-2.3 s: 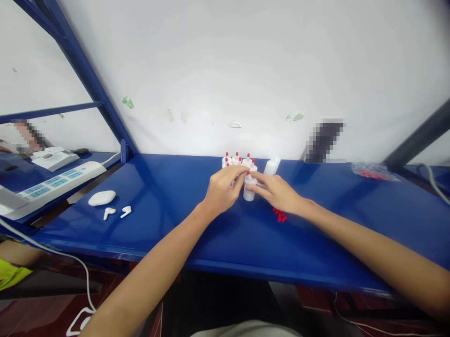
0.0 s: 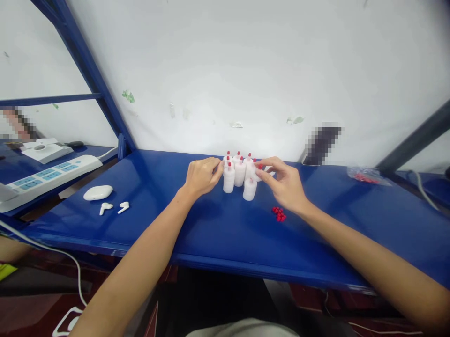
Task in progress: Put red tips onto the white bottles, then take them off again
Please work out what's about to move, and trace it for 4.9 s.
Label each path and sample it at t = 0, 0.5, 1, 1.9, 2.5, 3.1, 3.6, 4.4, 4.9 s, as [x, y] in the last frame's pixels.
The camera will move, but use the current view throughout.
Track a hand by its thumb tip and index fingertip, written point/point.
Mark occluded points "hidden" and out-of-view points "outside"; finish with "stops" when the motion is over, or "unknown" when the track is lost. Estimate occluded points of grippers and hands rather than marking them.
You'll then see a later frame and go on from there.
white plastic bottle: [250, 188] [250, 184] [249, 183] [243, 174] stops
white plastic bottle: [273, 167] [273, 167] [273, 167] [273, 167] [274, 179] [275, 178] [274, 178] [275, 175] [272, 179]
left hand: [222, 162]/[220, 171] [260, 212]/[257, 210] [272, 215]/[274, 219] [263, 202]/[265, 193] [269, 213]/[267, 206] [279, 213]/[266, 206] [280, 214]/[269, 206] [283, 213]/[271, 206] [274, 214]/[258, 209]
right hand: [258, 172]/[254, 168] [255, 176]/[251, 170] [252, 178]/[251, 169] [278, 171]/[274, 158] [277, 170]/[274, 172] [281, 170]/[273, 169] [276, 173]/[270, 173] [274, 169]/[270, 170] [266, 172]/[263, 168]

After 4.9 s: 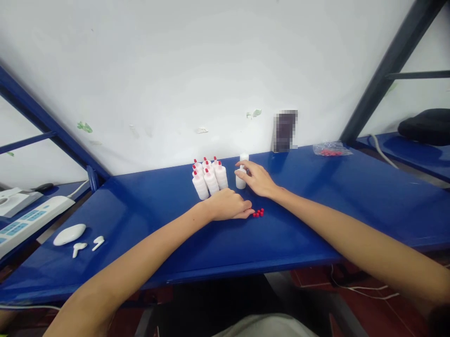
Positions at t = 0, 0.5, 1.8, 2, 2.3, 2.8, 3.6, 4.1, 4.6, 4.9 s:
white plastic bottle: [240, 178] [237, 187] [240, 184] [235, 181] [233, 183] [231, 190] [230, 193] stops
left hand: [252, 210]/[238, 209] [228, 189]/[220, 199] [233, 198]/[223, 202] [232, 198]/[220, 203] [233, 197]/[220, 203] [208, 176]/[200, 186] [233, 201]/[218, 208] [234, 199]/[222, 202] stops
right hand: [236, 171]/[235, 168] [231, 192]/[227, 190] [233, 185]/[238, 191] [234, 187]/[233, 183] [230, 185]/[237, 188] [229, 195]/[233, 189] [231, 189]/[244, 190] [226, 201]/[236, 201] [227, 203]/[236, 201] [230, 194]/[236, 196]

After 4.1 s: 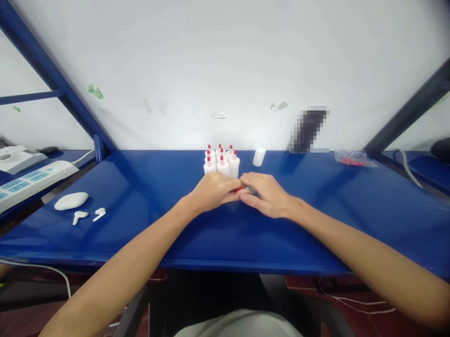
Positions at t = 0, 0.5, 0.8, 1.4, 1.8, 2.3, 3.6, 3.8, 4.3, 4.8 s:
left hand: [247, 193]/[232, 194] [247, 196]/[235, 194] [245, 195]/[232, 195] [248, 203]/[230, 205] [249, 202]/[232, 205] [246, 203]/[231, 205] [254, 195]/[235, 194] [251, 198]/[239, 194] [253, 204]/[233, 205] [251, 205]/[232, 208]
right hand: [239, 194]/[247, 195] [238, 195]/[248, 196] [242, 187]/[247, 191] [252, 182]/[246, 175] [243, 177]/[242, 177] [238, 182]/[245, 180] [241, 207]/[229, 175] [241, 203]/[227, 178] [258, 177]/[247, 171] [250, 172]/[246, 168]

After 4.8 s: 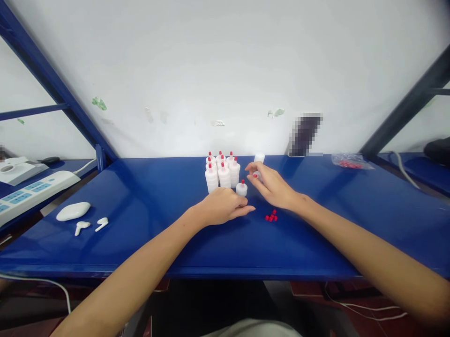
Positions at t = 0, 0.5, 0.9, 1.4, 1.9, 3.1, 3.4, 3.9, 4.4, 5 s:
left hand: [253, 210]/[235, 213] [260, 220]/[243, 213] [255, 212]/[256, 212] [249, 192]/[251, 188] [248, 195]/[250, 195] [239, 201]/[244, 202] [251, 220]/[257, 218] [263, 217]/[255, 213] [240, 183]/[247, 180] [249, 189]/[251, 186]
right hand: [251, 178]/[247, 174] [253, 168]/[251, 181] [237, 180]/[245, 187] [247, 195]/[248, 182] [247, 198]/[241, 189] [264, 176]/[268, 188] [261, 176]/[261, 180] [255, 167]/[244, 174] [241, 176]/[239, 177] [250, 193]/[250, 187]

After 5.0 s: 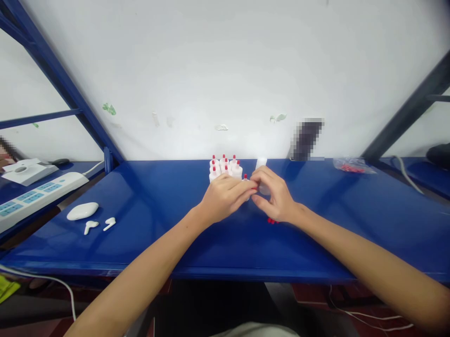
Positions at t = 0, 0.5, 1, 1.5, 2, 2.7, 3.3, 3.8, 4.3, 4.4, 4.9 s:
white plastic bottle: [245, 181] [245, 181] [245, 181] [245, 181] [245, 188] [242, 180] [236, 178] stops
white plastic bottle: [261, 163] [261, 163] [261, 163] [261, 163] [261, 163] [261, 163] [261, 163] [261, 164] [266, 165] [265, 166] [252, 181]
bunch of small red tips: [271, 221] [271, 221] [271, 221] [271, 221] [271, 221] [271, 221] [271, 221] [279, 218] [259, 208] [255, 206] [228, 193]
left hand: [252, 192]/[253, 188] [253, 198]/[252, 197] [253, 201]/[258, 197] [252, 198]/[255, 193] [253, 199]/[253, 194] [257, 208]/[258, 201] [258, 210]/[261, 203] [295, 228]/[265, 216] [279, 224]/[258, 220] [270, 223]/[250, 222] [235, 177]/[226, 196]
right hand: [252, 196]/[253, 189] [250, 204]/[249, 187] [255, 198]/[249, 190] [250, 195]/[250, 191] [255, 171]/[257, 168] [264, 166]/[262, 165] [267, 165]/[267, 156] [256, 167]/[264, 151] [256, 169]/[257, 158] [257, 170]/[256, 162] [252, 179]/[252, 177]

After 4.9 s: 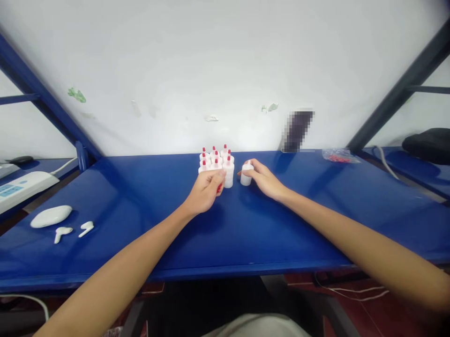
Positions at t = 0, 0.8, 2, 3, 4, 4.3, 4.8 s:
white plastic bottle: [246, 174] [242, 185] [248, 172] [247, 178] [246, 181] [245, 181] [243, 187]
left hand: [226, 170]/[217, 192] [231, 174]/[222, 193] [242, 200]/[223, 205] [243, 202]/[226, 208] stops
right hand: [244, 172]/[244, 170] [235, 193]/[229, 187] [243, 177]/[241, 170] [241, 179]/[244, 180] [238, 186]/[238, 179] [238, 187]/[240, 178] [242, 191]/[242, 183]

